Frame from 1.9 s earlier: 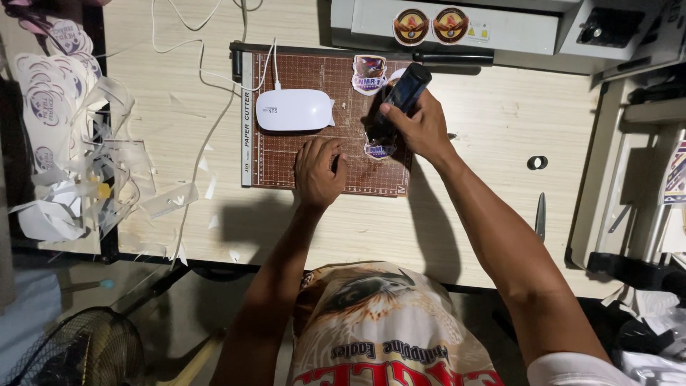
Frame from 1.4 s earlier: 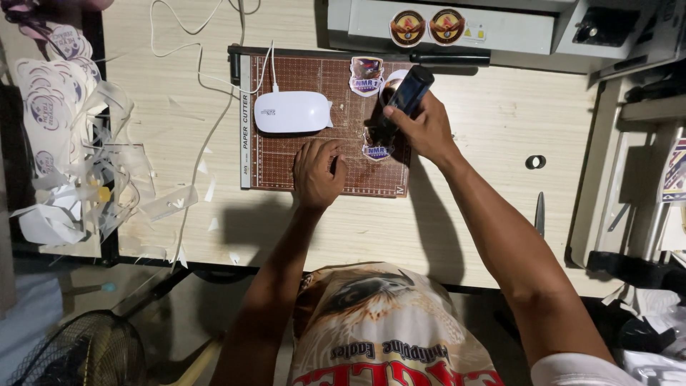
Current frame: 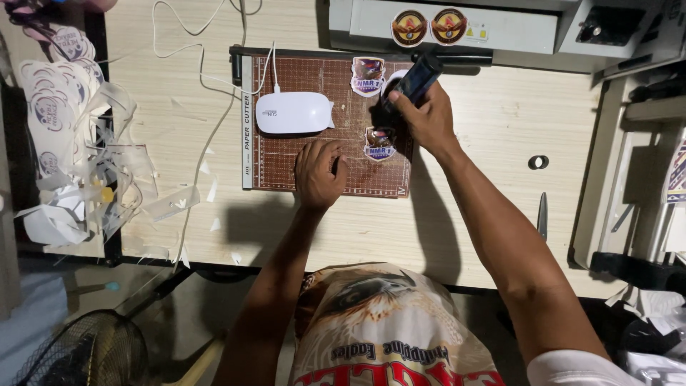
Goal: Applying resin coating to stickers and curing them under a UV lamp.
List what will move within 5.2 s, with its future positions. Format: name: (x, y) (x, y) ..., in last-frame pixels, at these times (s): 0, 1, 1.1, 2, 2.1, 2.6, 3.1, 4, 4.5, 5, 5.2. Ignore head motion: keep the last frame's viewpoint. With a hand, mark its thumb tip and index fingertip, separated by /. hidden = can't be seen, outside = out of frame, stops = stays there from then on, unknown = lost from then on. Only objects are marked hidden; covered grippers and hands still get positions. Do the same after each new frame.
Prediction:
dark resin bottle with nozzle: (412, 87) (417, 90) (417, 90) (423, 88) (423, 87) (430, 84) (428, 89) (431, 88) (424, 98) (428, 96) (425, 102)
right hand: (393, 95)/(402, 88) (396, 99)/(400, 91) (395, 101)/(403, 93) (403, 98)/(413, 94) (404, 98)/(415, 93) (409, 95)/(419, 93) (408, 99)/(419, 95) (411, 98)/(421, 94) (404, 110)/(416, 108) (408, 108)/(420, 105) (406, 115)/(418, 112)

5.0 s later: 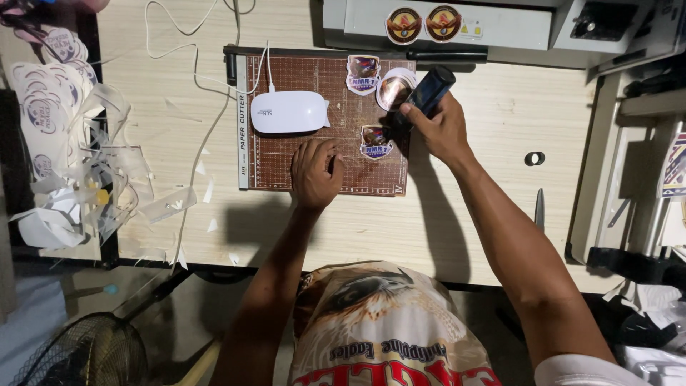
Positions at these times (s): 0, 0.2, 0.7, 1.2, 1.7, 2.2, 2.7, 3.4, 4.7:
dark resin bottle with nozzle: (423, 95) (421, 101) (410, 100) (397, 104) (396, 105) (423, 109) (439, 124) (421, 109) (422, 103)
right hand: (404, 107)/(416, 104) (402, 115)/(414, 112) (393, 107)/(402, 105) (389, 110)/(399, 103) (390, 111)/(402, 108) (432, 104)/(431, 111) (470, 114)/(446, 131) (419, 114)/(427, 118) (420, 105)/(427, 112)

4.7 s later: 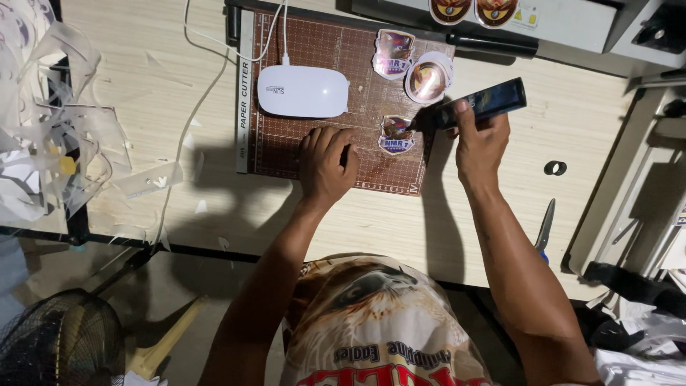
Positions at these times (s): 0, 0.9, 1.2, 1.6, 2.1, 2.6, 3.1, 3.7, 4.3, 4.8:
dark resin bottle with nozzle: (479, 106) (489, 124) (501, 126) (489, 128) (481, 124) (482, 119) stops
left hand: (352, 147)/(354, 131) (352, 147)/(353, 131) (354, 147)/(353, 132) (352, 147)/(353, 133) (352, 148)/(353, 134) (352, 147)/(352, 132) (350, 145)/(352, 129) (329, 124)/(289, 104) (327, 110)/(291, 100) (327, 108)/(300, 101)
right hand: (462, 101)/(464, 107) (518, 106)/(477, 124) (525, 109)/(488, 126) (510, 108)/(476, 125) (499, 107)/(463, 122) (471, 142)/(454, 153) (438, 142)/(433, 130) (406, 154)/(401, 148) (397, 169)/(393, 160) (398, 169)/(394, 162)

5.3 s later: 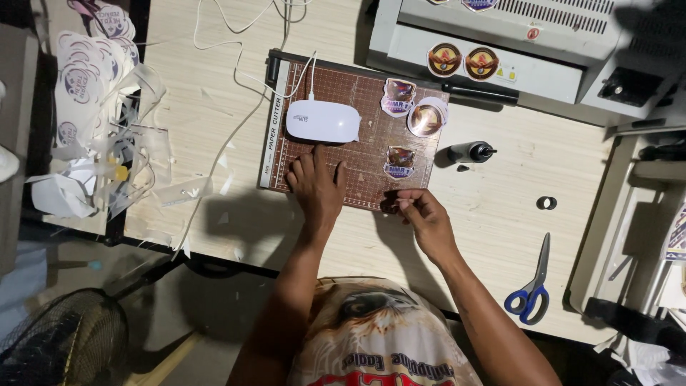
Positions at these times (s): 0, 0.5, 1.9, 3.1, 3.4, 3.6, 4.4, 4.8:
round gold eagle sticker: hidden (324, 150) (327, 176) (380, 197) (383, 200) (386, 201) (391, 202) (394, 204)
left hand: (344, 163)/(319, 144) (341, 174)/(319, 150) (332, 189)/(315, 163) (352, 194)/(368, 183) (350, 194)/(370, 184) (349, 192)/(376, 182) (355, 186)/(382, 180) (353, 191)/(383, 182)
right hand: (402, 202)/(398, 196) (402, 204)/(399, 198) (345, 178)/(346, 158) (408, 186)/(397, 187) (414, 193)/(399, 189) (416, 196)/(403, 189) (437, 194)/(408, 186) (429, 195)/(411, 189)

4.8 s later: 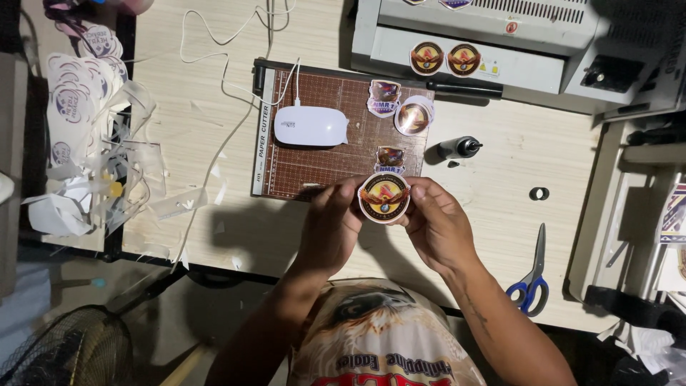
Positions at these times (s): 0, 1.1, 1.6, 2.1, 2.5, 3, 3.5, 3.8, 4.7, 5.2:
shield-shaped purple ENMR sticker: (390, 160) (390, 160) (390, 160) (390, 160) (390, 160) (390, 160) (390, 160) (393, 161) (373, 167) (334, 166)
round gold eagle sticker: (384, 197) (384, 196) (387, 197) (500, 122) (515, 74) (512, 68) stops
left hand: (343, 187)/(373, 177) (345, 189)/(376, 181) (349, 192)/(376, 182) (352, 195)/(375, 188) (359, 192)/(370, 187) (363, 184)/(361, 176) (381, 184)/(371, 166) (383, 185)/(372, 164) (363, 185)/(361, 175) (326, 186)/(327, 175)
right hand: (419, 187)/(401, 182) (427, 188)/(407, 184) (426, 191)/(409, 187) (543, 123)/(524, 122) (544, 70)/(535, 70) (555, 74)/(556, 70) (424, 185)/(427, 166) (417, 183)/(424, 161) (403, 182)/(404, 161) (363, 182)/(363, 160)

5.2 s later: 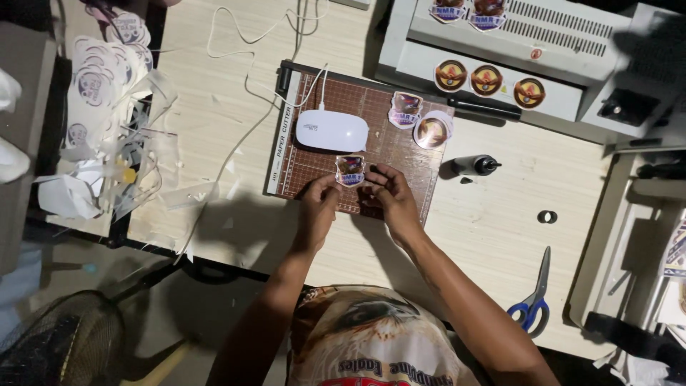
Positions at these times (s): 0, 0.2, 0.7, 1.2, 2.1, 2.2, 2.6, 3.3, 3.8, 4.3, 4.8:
shield-shaped purple ENMR sticker: (349, 170) (340, 165) (330, 155) hidden hidden hidden hidden hidden (328, 151) stops
left hand: (339, 190)/(340, 179) (328, 183)/(329, 170) (320, 170)/(318, 154) (319, 164)/(315, 146) (315, 168)/(311, 151) stops
right hand: (376, 188)/(378, 167) (368, 183)/(370, 159) (360, 176)/(364, 152) (357, 176)/(363, 148) (346, 160)/(347, 96) (346, 157)/(346, 98) (346, 158)/(340, 103) stops

